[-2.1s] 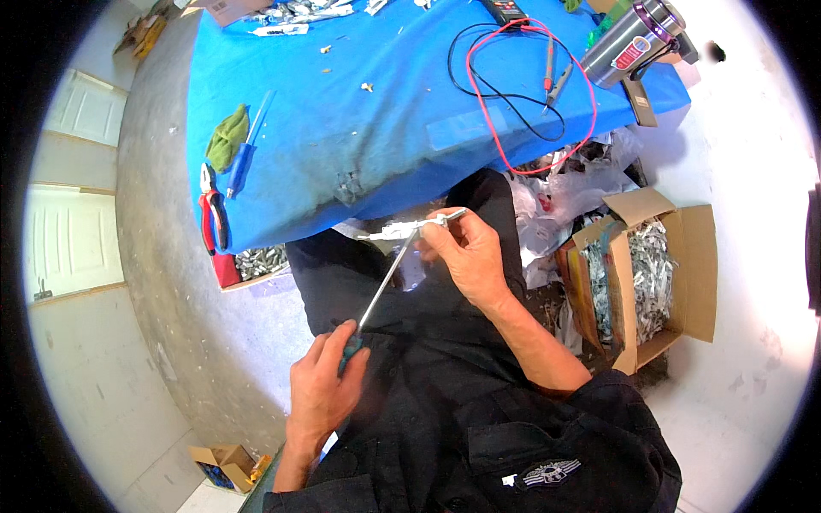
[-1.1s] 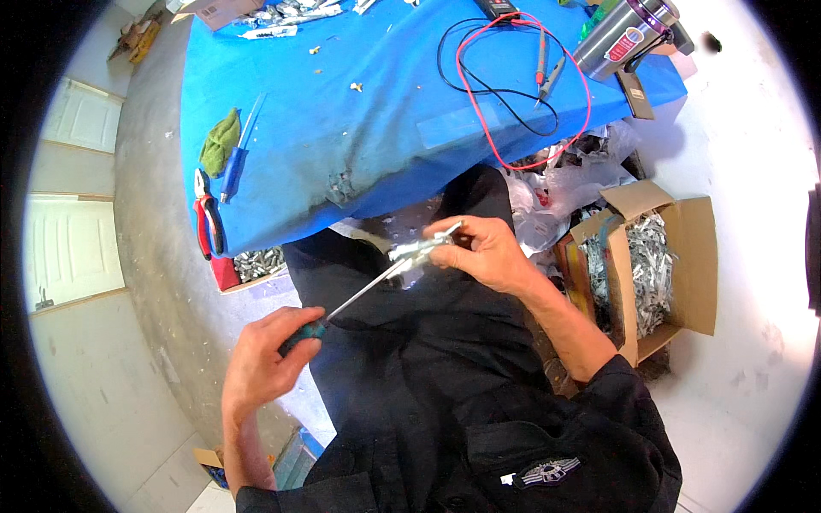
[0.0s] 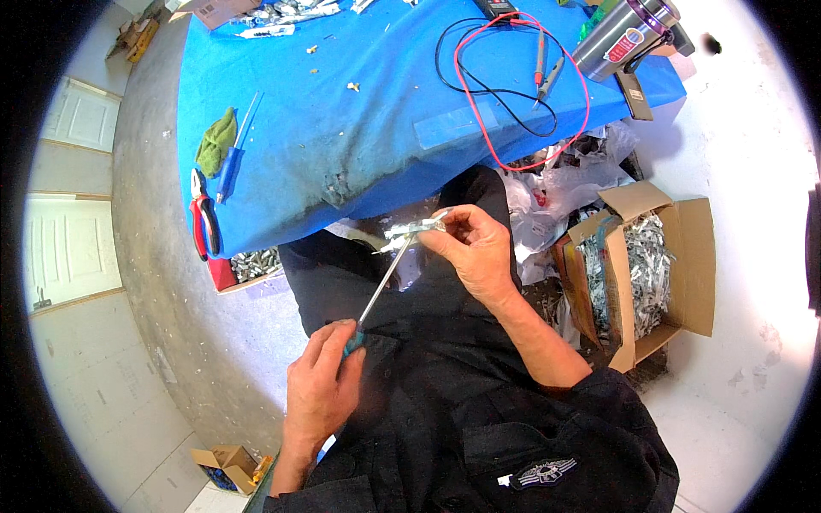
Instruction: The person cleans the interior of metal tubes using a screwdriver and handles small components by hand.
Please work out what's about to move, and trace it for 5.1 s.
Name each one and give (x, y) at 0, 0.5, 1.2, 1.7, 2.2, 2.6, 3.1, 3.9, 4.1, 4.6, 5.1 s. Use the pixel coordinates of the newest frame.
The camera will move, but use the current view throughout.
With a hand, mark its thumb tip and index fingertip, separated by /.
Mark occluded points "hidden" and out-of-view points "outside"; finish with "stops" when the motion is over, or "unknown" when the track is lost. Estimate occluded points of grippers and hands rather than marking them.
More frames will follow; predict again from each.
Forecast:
teal-handled screwdriver: (369, 308) (330, 302) (368, 297) (362, 303) (287, 236) (268, 149) (249, 155) stops
silver metal tube with white end: (426, 231) (426, 256) (430, 230) (442, 231) (434, 241) (425, 243) (399, 233) (374, 254) (378, 249) (375, 250) (404, 232)
white plastic slotted bracket: (416, 227) (415, 249) (418, 216) (441, 214) (434, 236) (415, 242) (380, 227) (338, 247) (340, 244) (341, 247) (302, 263)
white plastic insert with metal pin: (396, 244) (413, 279) (421, 260) (438, 256) (439, 282) (437, 275) hidden hidden hidden hidden hidden
left hand: (357, 353)/(350, 325) (301, 330)/(303, 309) (349, 340)/(345, 315) (342, 353)/(334, 330) (287, 277)/(274, 259) (263, 190)/(251, 173) (385, 241)/(374, 217) (343, 249)/(361, 244) (347, 245)/(365, 246) (350, 247)/(364, 248) (274, 254)/(281, 243)
right hand: (424, 236)/(434, 222) (430, 259)/(434, 242) (442, 206)/(436, 194) (455, 200)/(438, 187) (440, 217)/(412, 210) (423, 243)/(418, 210) (394, 248)/(404, 212) (375, 270)/(383, 253) (379, 264)/(395, 259) (382, 261)/(387, 262) (403, 252)/(399, 233)

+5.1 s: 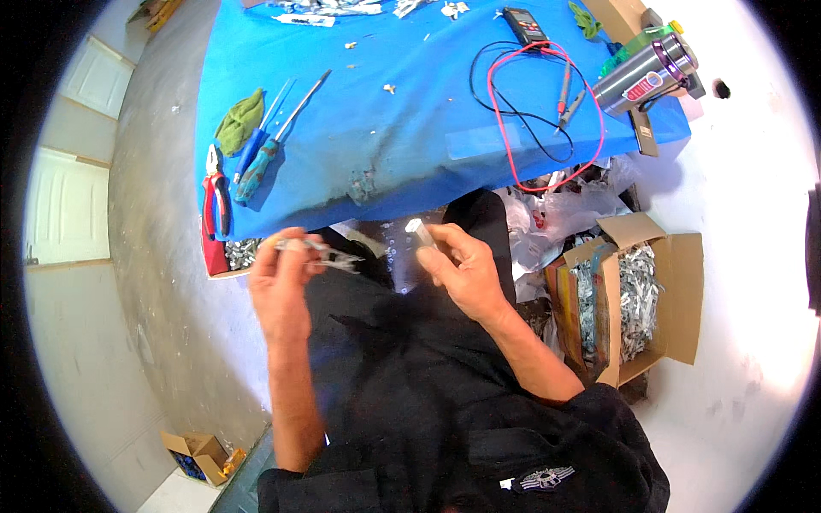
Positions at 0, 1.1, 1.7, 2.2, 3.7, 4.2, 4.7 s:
silver metal tube with white end: (422, 236) (449, 242) (473, 233) (446, 255) (407, 305) (398, 292) (393, 277)
white plastic slotted bracket: (318, 254) (226, 170) hidden hidden hidden hidden hidden
white plastic insert with metal pin: hidden (436, 276) (440, 254) (423, 268) (385, 305) (375, 294) (372, 281)
left hand: (291, 241)/(299, 232) (206, 179)/(218, 164) (433, 260)/(430, 217) (422, 281)/(422, 258) (378, 313)/(373, 294) (370, 305)/(357, 298) (372, 290)/(357, 299)
right hand: (420, 255)/(416, 237) (448, 249)/(436, 241) (462, 237)/(460, 230) (435, 269)/(436, 241) (401, 320)/(397, 304) (392, 305)/(410, 292) (385, 287)/(404, 279)

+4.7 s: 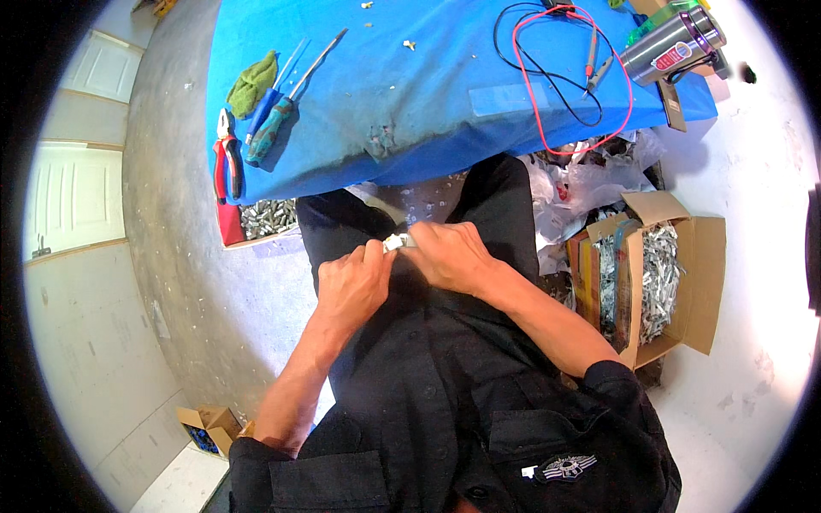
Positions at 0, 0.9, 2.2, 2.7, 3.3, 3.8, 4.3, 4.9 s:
silver metal tube with white end: (413, 240) (421, 214) (415, 236) (413, 239) (415, 239) (413, 236) (416, 237) (474, 126)
white plastic insert with metal pin: (391, 244) (388, 232) (391, 248) (378, 249) (359, 228) (360, 232) (349, 223) (332, 206)
left hand: (390, 253)/(374, 262) (396, 240)/(394, 246) (403, 246)/(397, 247) (395, 248)/(393, 247) (373, 235)/(381, 239) (381, 234)/(381, 231) (375, 227)/(383, 228) (351, 206)/(358, 208)
right hand: (404, 250)/(424, 242) (410, 221)/(425, 212) (415, 235)/(412, 217) (415, 235)/(415, 219) (397, 251)/(403, 243) (402, 245)/(395, 246) (419, 239)/(408, 211) (477, 132)/(486, 109)

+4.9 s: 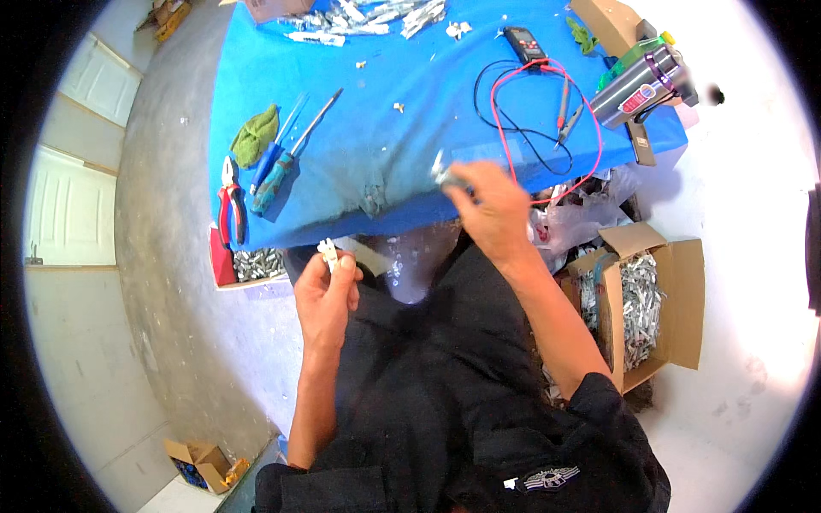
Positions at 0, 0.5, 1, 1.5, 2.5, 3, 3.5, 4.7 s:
teal-handled screwdriver: (294, 153) (294, 153) (294, 153) (294, 153) (294, 153) (294, 153) (294, 153) (336, 256)
silver metal tube with white end: (454, 183) (449, 196) (456, 228) (452, 240) (434, 267) (438, 263) (444, 245) (436, 204)
white plastic insert with metal pin: (330, 256) (329, 255) (312, 178) (336, 164) stops
left hand: (346, 257)/(352, 259) (344, 258)/(345, 255) (323, 180)/(311, 168) (396, 235)/(389, 208) (403, 241)/(403, 252) (394, 243)/(399, 245) (302, 228)/(298, 227) (296, 302)/(286, 274)
right hand: (457, 188)/(464, 169) (442, 208)/(451, 188) (461, 232)/(439, 228) (461, 241)/(437, 233) (423, 287)/(430, 252) (427, 280)/(431, 251) (433, 256)/(437, 238) (429, 210)/(428, 206)

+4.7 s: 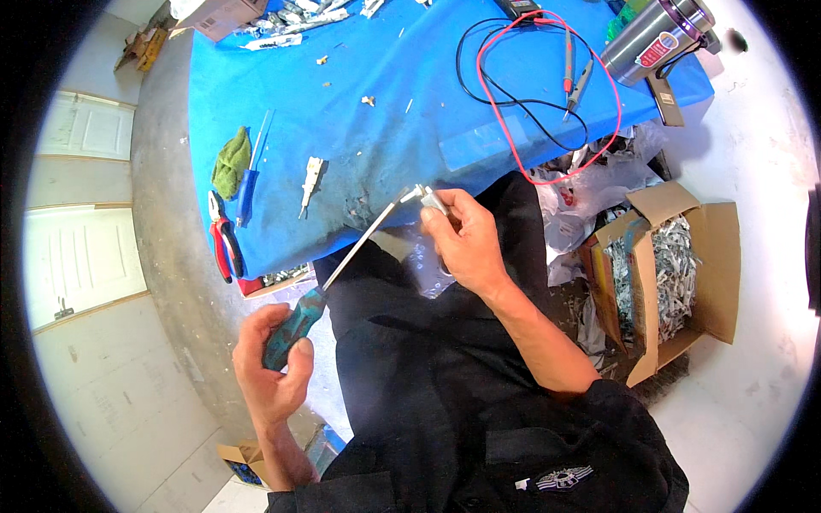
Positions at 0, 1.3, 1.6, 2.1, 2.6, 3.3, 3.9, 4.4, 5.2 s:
teal-handled screwdriver: (327, 285) (344, 278) (346, 277) (362, 282) (360, 278) (364, 279) (373, 284) (372, 299) (365, 321)
silver metal tube with white end: (434, 204) (433, 198) (432, 197) (428, 201) (422, 195) (421, 199) (421, 209) (437, 219) (447, 238)
left hand: (295, 338)/(281, 311) (309, 337)/(312, 320) (311, 336)/(320, 320) (337, 347)/(336, 315) (329, 342)/(332, 295) (346, 337)/(332, 298) (369, 325)/(358, 295) (361, 338)/(354, 305) (357, 368)/(348, 339)
right hand: (425, 213)/(425, 206) (424, 208)/(426, 198) (424, 208)/(427, 199) (421, 210)/(429, 201) (416, 202)/(419, 208) (413, 207)/(420, 210) (415, 219)/(425, 222) (422, 226)/(428, 248) (437, 249)/(441, 270)

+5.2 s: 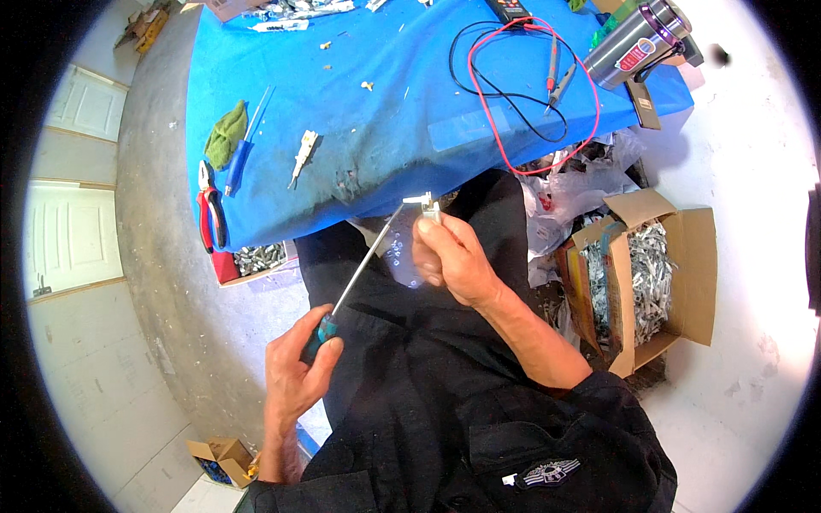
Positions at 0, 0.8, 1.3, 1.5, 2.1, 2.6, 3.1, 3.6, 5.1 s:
teal-handled screwdriver: (346, 290) (347, 294) (347, 293) (340, 290) (264, 196) (268, 186) (266, 160) stops
red and black pliers: (209, 204) (209, 204) (209, 204) (209, 204) (209, 204) (209, 204) (209, 204) hidden (406, 302)
silver metal tube with white end: (431, 213) (431, 214) (435, 222) (436, 228) (409, 254) (419, 247) (424, 237) (456, 229) (460, 246)
left hand: (335, 342)/(327, 312) (337, 344)/(326, 314) (337, 343)/(326, 312) (332, 339)/(321, 309) (270, 232)/(252, 218) (270, 220)/(253, 207) (286, 189)/(273, 171) (239, 161)/(226, 154) (375, 336)/(401, 296)
right hand: (421, 223)/(423, 244) (429, 217)/(422, 243) (435, 217)/(427, 245) (445, 206)/(431, 247) (406, 258)/(400, 265) (393, 259)/(408, 238) (405, 248)/(408, 229) (446, 237)/(443, 220) (449, 261)/(449, 230)

